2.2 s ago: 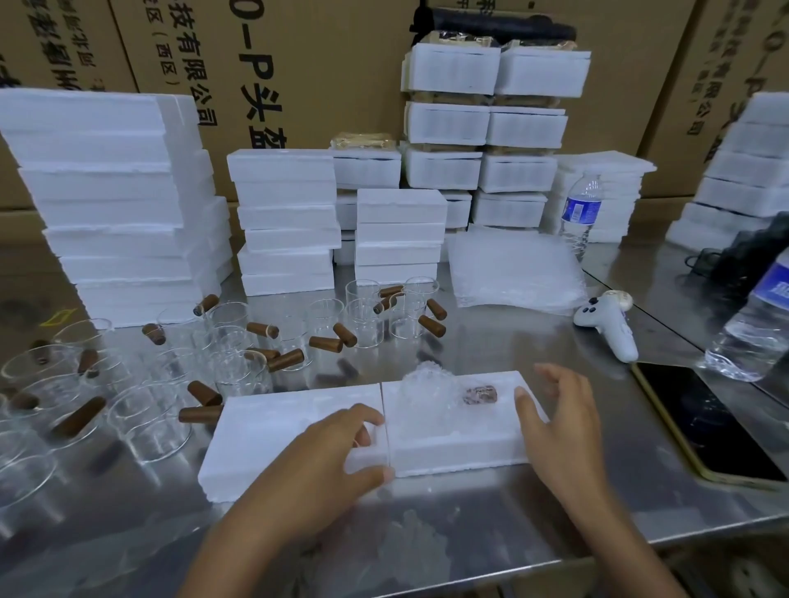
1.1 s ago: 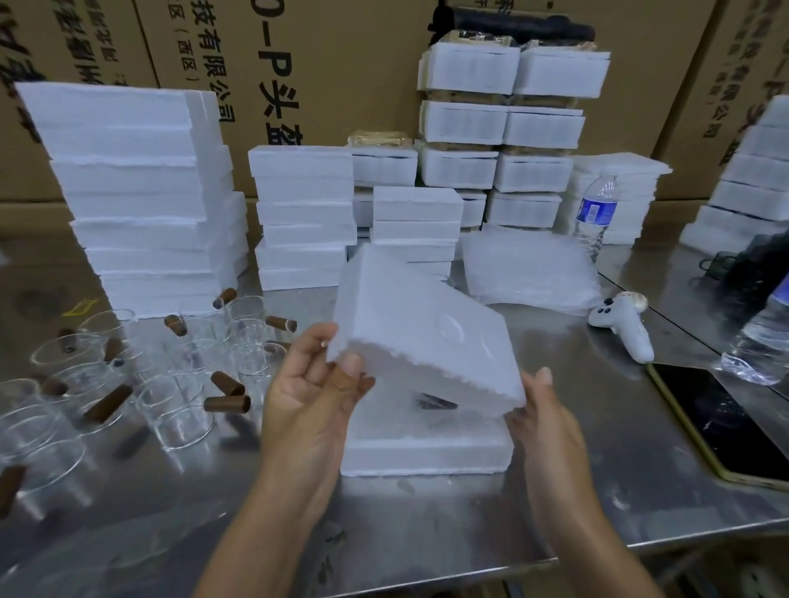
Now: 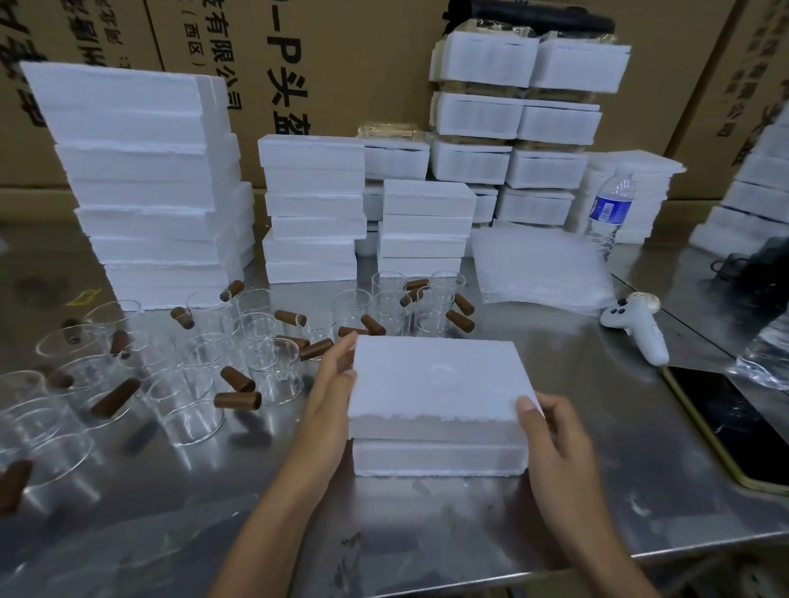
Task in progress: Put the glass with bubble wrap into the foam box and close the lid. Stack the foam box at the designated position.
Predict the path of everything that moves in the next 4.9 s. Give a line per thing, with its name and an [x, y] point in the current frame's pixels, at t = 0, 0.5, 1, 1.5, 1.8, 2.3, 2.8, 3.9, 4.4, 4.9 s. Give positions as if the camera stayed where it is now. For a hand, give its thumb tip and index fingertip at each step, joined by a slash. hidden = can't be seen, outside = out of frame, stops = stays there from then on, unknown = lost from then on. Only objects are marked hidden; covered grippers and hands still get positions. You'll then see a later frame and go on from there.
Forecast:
white foam box lid: [440, 386] [442, 393] [444, 396] [440, 398] [447, 387] [513, 293] hidden [436, 151] stops
white foam box base: [440, 457] [438, 459] [442, 462] [445, 472] [449, 461] [508, 345] hidden [433, 179] stops
left hand: [351, 362]/[367, 328] [354, 372]/[377, 338] [354, 378]/[376, 349] [350, 383]/[364, 347] [368, 374]/[366, 335] [402, 346]/[414, 345] unknown
right hand: [521, 399]/[511, 403] [522, 399]/[516, 406] [518, 399]/[508, 379] [501, 401]/[480, 413] [510, 400]/[501, 384] [575, 288]/[569, 282] unknown

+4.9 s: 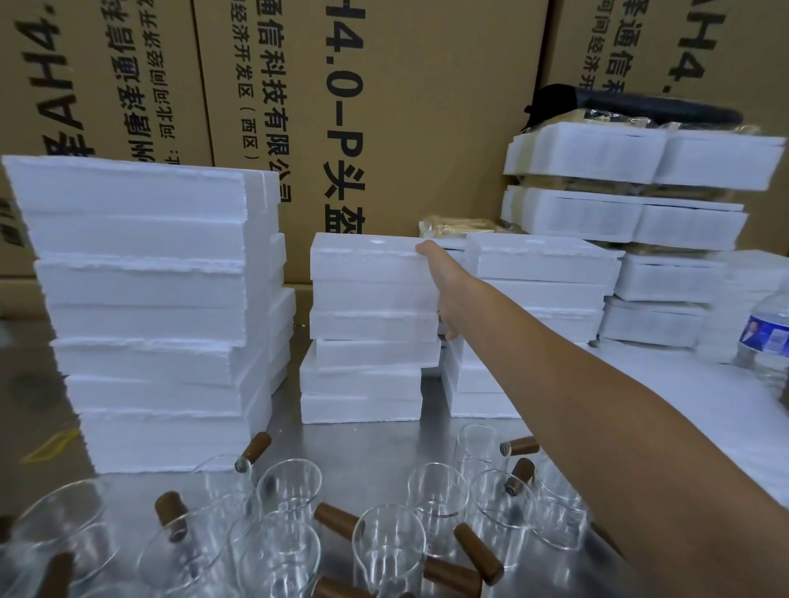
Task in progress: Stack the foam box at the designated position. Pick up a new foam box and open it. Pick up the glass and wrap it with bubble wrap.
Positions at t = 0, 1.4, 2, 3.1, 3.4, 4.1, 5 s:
glass cup with wooden handle: [558, 510] [558, 510] [558, 510] [558, 510] [558, 510] [561, 511] [628, 575]

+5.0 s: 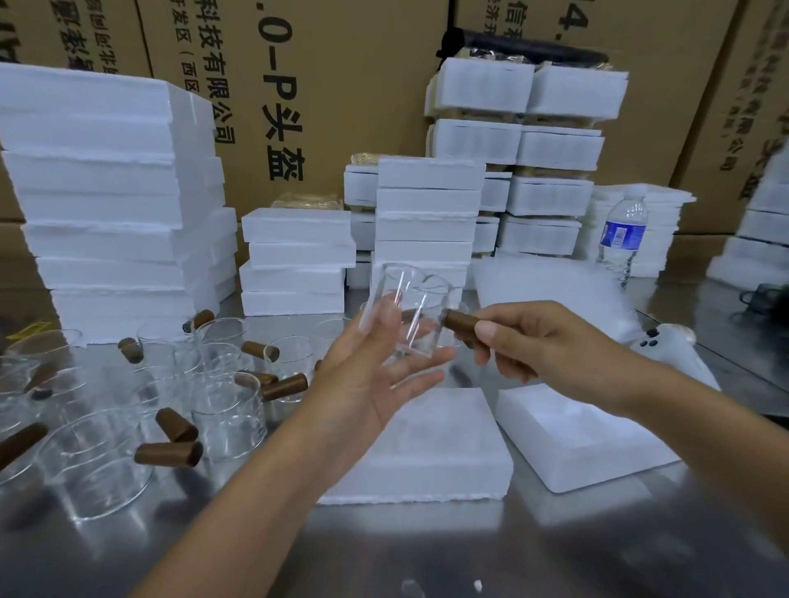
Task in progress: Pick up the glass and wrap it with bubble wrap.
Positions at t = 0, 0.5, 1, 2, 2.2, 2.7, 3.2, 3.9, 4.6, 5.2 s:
glass cup with wooden handle: [408, 309] [322, 311] [335, 312] [333, 312] [328, 310] [279, 280] [341, 309] [452, 277] [469, 260] [424, 329]
clear bubble wrap bag: [555, 289] [555, 289] [554, 299] [531, 308] [518, 309] [385, 367] [395, 371] [381, 382] [398, 369] [402, 320]
left hand: [414, 303]/[411, 290] [323, 299]/[324, 304] [334, 323]/[343, 301] [329, 315]/[343, 299] [322, 309]/[338, 298] [248, 281]/[298, 263] [343, 317]/[353, 294] [413, 379]/[405, 357] [386, 348]/[388, 356] [402, 325]/[408, 324]
right hand: [470, 326]/[457, 348] [547, 303]/[546, 294] [538, 305]/[539, 294] [481, 314]/[493, 318] [473, 284]/[481, 294] [348, 410]/[363, 404] [428, 338]/[437, 285] [483, 308]/[476, 311] [498, 297]/[487, 299] [466, 339]/[456, 333]

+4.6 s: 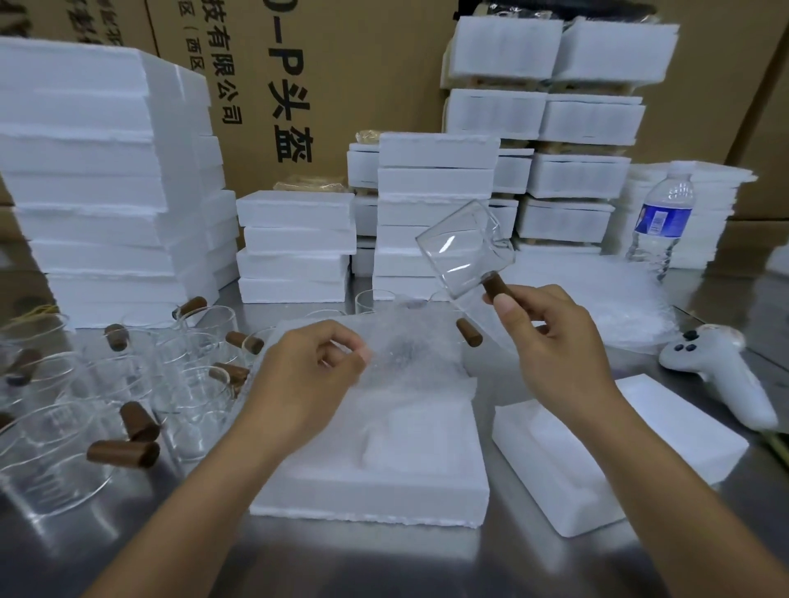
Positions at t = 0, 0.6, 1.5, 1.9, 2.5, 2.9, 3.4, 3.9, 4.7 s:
glass cup with wooden handle: [465, 248] [414, 324] hidden hidden [367, 311] [329, 310] [371, 346] [369, 337] [375, 341]
clear bubble wrap bag: [376, 370] [371, 316] [394, 310] [407, 307] [415, 324] [374, 289] [434, 285] [420, 286] [417, 284]
left hand: [367, 345]/[367, 354] [376, 322]/[379, 322] [341, 277]/[255, 207] [369, 317]/[343, 266] [354, 308]/[386, 295] [313, 296]/[350, 293] [374, 323]/[400, 302] [345, 307]/[379, 289] [412, 361]/[385, 298]
right hand: [496, 291]/[481, 294] [458, 338]/[448, 330] unknown

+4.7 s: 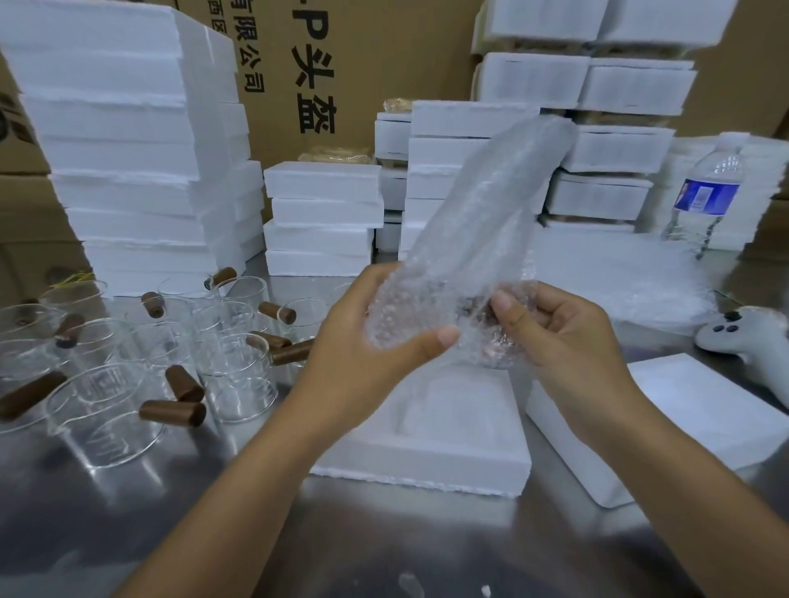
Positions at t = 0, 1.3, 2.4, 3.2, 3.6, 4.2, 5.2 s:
white foam box lid: [425, 434] [425, 434] [425, 434] [425, 434] [425, 434] [425, 434] [384, 413]
white foam box base: [666, 419] [666, 419] [666, 419] [666, 419] [644, 427] [600, 404] [598, 405]
glass cup with wooden handle: [422, 311] [445, 356] [443, 351] [547, 319] [606, 292] [578, 333] [561, 366]
clear bubble wrap bag: [469, 253] [449, 323] [451, 335] [537, 309] [583, 287] [554, 327] [549, 360]
left hand: [463, 330]/[433, 267] [497, 383]/[464, 334] [494, 371]/[466, 323] [551, 387]/[518, 283] [627, 570]/[626, 479] [522, 443]/[532, 417] [515, 384]/[516, 331]
right hand: [500, 296]/[479, 290] [464, 317]/[467, 321] [448, 348]/[475, 290] [583, 244]/[570, 259] [659, 260]/[649, 262] [594, 283]/[582, 291] [607, 303]/[608, 307]

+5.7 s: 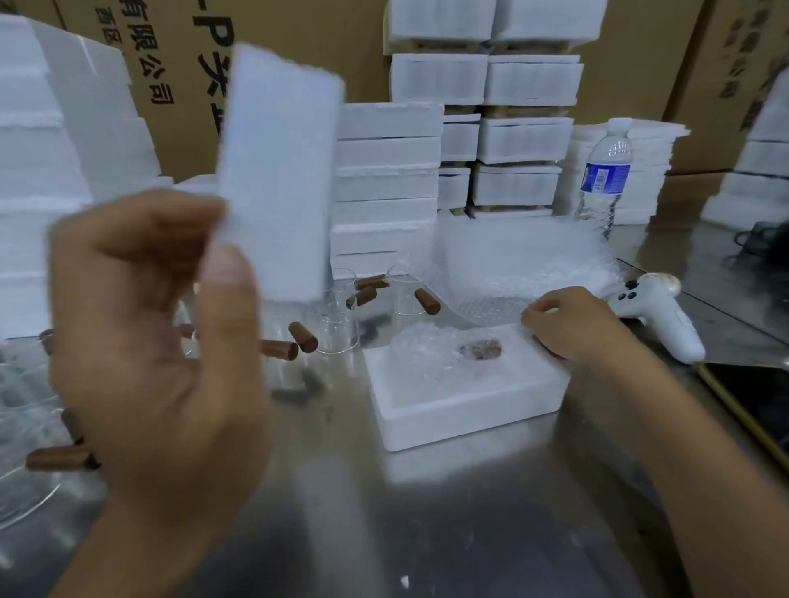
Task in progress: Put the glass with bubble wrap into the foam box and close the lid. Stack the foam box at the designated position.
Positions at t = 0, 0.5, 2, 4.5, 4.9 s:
white foam box lid: [316, 331] [359, 263] [422, 357] hidden hidden
white foam box base: [469, 395] [423, 408] [422, 431] hidden hidden
right hand: [530, 315]/[527, 327] [506, 227]/[478, 240] [479, 314]/[462, 329] unknown

